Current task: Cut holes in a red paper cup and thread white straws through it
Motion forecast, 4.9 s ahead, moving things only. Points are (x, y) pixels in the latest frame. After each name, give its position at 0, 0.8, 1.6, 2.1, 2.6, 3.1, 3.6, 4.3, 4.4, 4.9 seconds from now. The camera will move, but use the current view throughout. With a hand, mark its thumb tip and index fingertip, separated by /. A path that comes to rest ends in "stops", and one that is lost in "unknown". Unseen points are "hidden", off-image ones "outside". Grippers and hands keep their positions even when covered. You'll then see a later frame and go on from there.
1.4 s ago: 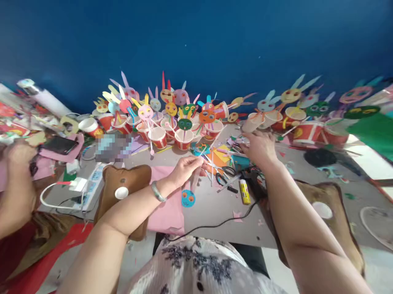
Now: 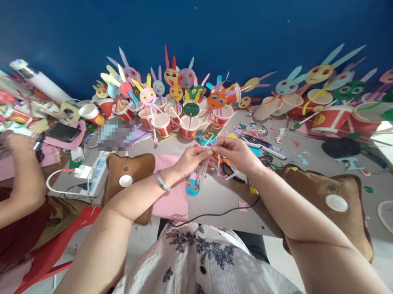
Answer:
pink paper strips: (201, 170) (199, 156) (202, 149) (189, 144) (189, 154) (198, 159) (200, 160) (201, 160) (201, 160) (200, 165)
small clear tape roll: hidden hidden (200, 169) (192, 160) (198, 157) (218, 135) (213, 139) stops
left hand: (216, 151)/(216, 156) (206, 139)/(210, 145) (206, 139)/(210, 143) (189, 125)/(194, 130) (193, 126)/(195, 132) (205, 137)/(207, 142) (207, 140)/(210, 146) (208, 141)/(210, 146) (207, 140)/(209, 146) (212, 146)/(213, 154)
right hand: (210, 148)/(212, 150) (197, 163)/(204, 171) (197, 160)/(198, 168) (201, 161)/(197, 160) (202, 160)/(199, 157) (218, 141)/(219, 139) (214, 148)/(213, 142) (217, 143)/(220, 136) (219, 140)/(222, 135) (215, 141)/(215, 138)

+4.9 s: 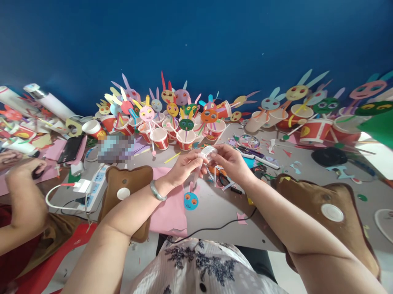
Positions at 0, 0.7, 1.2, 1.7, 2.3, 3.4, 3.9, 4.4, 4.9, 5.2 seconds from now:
pink paper strips: (195, 176) (188, 191) (188, 192) (189, 194) hidden hidden hidden hidden hidden hidden
small clear tape roll: (208, 153) (208, 154) (209, 155) (211, 159) (215, 161) (217, 163) (217, 163) (217, 163) (220, 170) (205, 175)
left hand: (206, 159)/(207, 165) (207, 167)/(212, 166) (207, 169)/(215, 168) (212, 169)/(215, 172) (212, 175)/(218, 175) (213, 175)/(217, 176) (211, 174)/(217, 175) (212, 174)/(217, 174) (216, 182)/(219, 184) (208, 168)/(210, 173)
right hand: (209, 153)/(209, 150) (211, 157)/(207, 149) (215, 157)/(211, 157) (217, 159)/(212, 159) (222, 144)/(224, 150) (222, 148)/(227, 147) (217, 160)/(224, 153) (219, 152)/(223, 151) (226, 145)/(231, 145) (222, 151)/(225, 150)

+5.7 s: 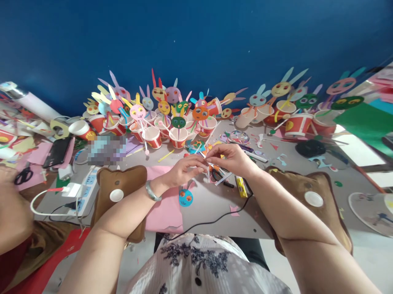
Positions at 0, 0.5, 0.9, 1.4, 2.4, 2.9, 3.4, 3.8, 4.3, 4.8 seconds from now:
small clear tape roll: (200, 176) (196, 174) (197, 171) stops
thin white tape roll: (240, 137) hidden hidden hidden (248, 127) (245, 134) stops
left hand: (205, 170)/(208, 172) (202, 164)/(205, 166) (200, 160)/(203, 162) (199, 159)/(201, 163) (198, 159)/(202, 163) (199, 159)/(202, 163) (199, 159)/(202, 163) (198, 159)/(201, 162) (196, 158)/(200, 160) (197, 162)/(201, 161)
right hand: (204, 159)/(207, 159) (224, 142)/(219, 135) (246, 142)/(245, 144) (244, 144)/(244, 143) (244, 137)/(244, 137) (249, 140)/(248, 138) (244, 146)/(243, 147) (243, 142)/(245, 142) (221, 145)/(225, 155) (209, 151)/(215, 166)

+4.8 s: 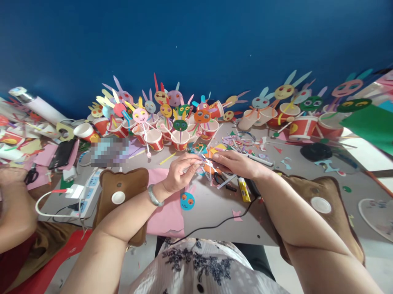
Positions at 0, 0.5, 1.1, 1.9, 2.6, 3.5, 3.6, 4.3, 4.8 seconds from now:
black hot glue gun: (251, 186) (251, 186) (251, 186) (251, 186) (251, 186) (250, 177) (251, 177) (251, 161) (248, 158)
right hand: (211, 154)/(217, 169) (209, 155)/(215, 168) (207, 158)/(213, 168) (204, 159)/(214, 168) (233, 139)/(230, 152) (253, 180)/(263, 183) (251, 184)/(262, 188) (254, 170)/(261, 172) (245, 166)/(253, 160)

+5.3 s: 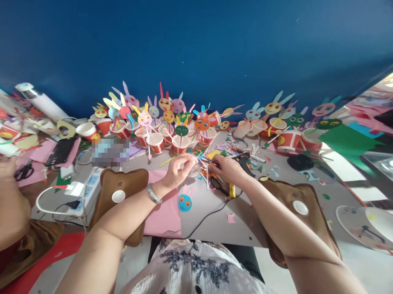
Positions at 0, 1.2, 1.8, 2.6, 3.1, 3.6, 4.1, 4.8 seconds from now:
pink paper strips: hidden (192, 185) (189, 185) (192, 187) (192, 188) (191, 190) (190, 194) (190, 194)
small clear tape roll: (195, 171) (205, 181) hidden hidden hidden hidden hidden hidden
black-handled scissors: (212, 166) hidden (218, 180) stops
left hand: (195, 160)/(197, 163) (203, 166)/(204, 171) (202, 162)/(203, 168) (209, 169)/(206, 176) (209, 169)/(205, 176) (211, 174)/(209, 180) (212, 177)/(208, 185) (211, 178)/(207, 186)
right hand: (211, 165)/(213, 166) (202, 169)/(204, 171) (214, 159)/(215, 164) (206, 166)/(208, 168) (206, 166)/(207, 169) (205, 169)/(204, 171) (205, 175)/(205, 174) (209, 176)/(204, 177)

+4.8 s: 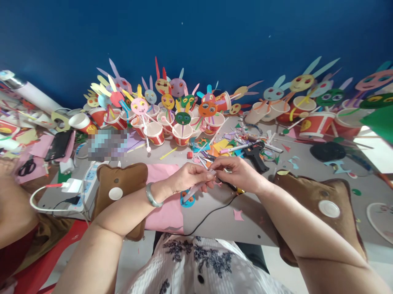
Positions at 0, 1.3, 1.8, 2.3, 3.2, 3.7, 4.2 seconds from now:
pink paper strips: (192, 192) (189, 187) (189, 187) (189, 186) (189, 180) (193, 172) (200, 165)
left hand: (216, 176)/(212, 182) (214, 169)/(206, 172) (212, 164)/(206, 168) (210, 162)/(206, 168) (205, 158)/(200, 161) (204, 159)/(199, 160) (207, 165)/(203, 167)
right hand: (214, 172)/(209, 173) (208, 170)/(209, 169) (208, 167)/(210, 167) (207, 167)/(211, 168) (210, 173)/(203, 161) (216, 172)/(206, 160) (208, 171)/(220, 171)

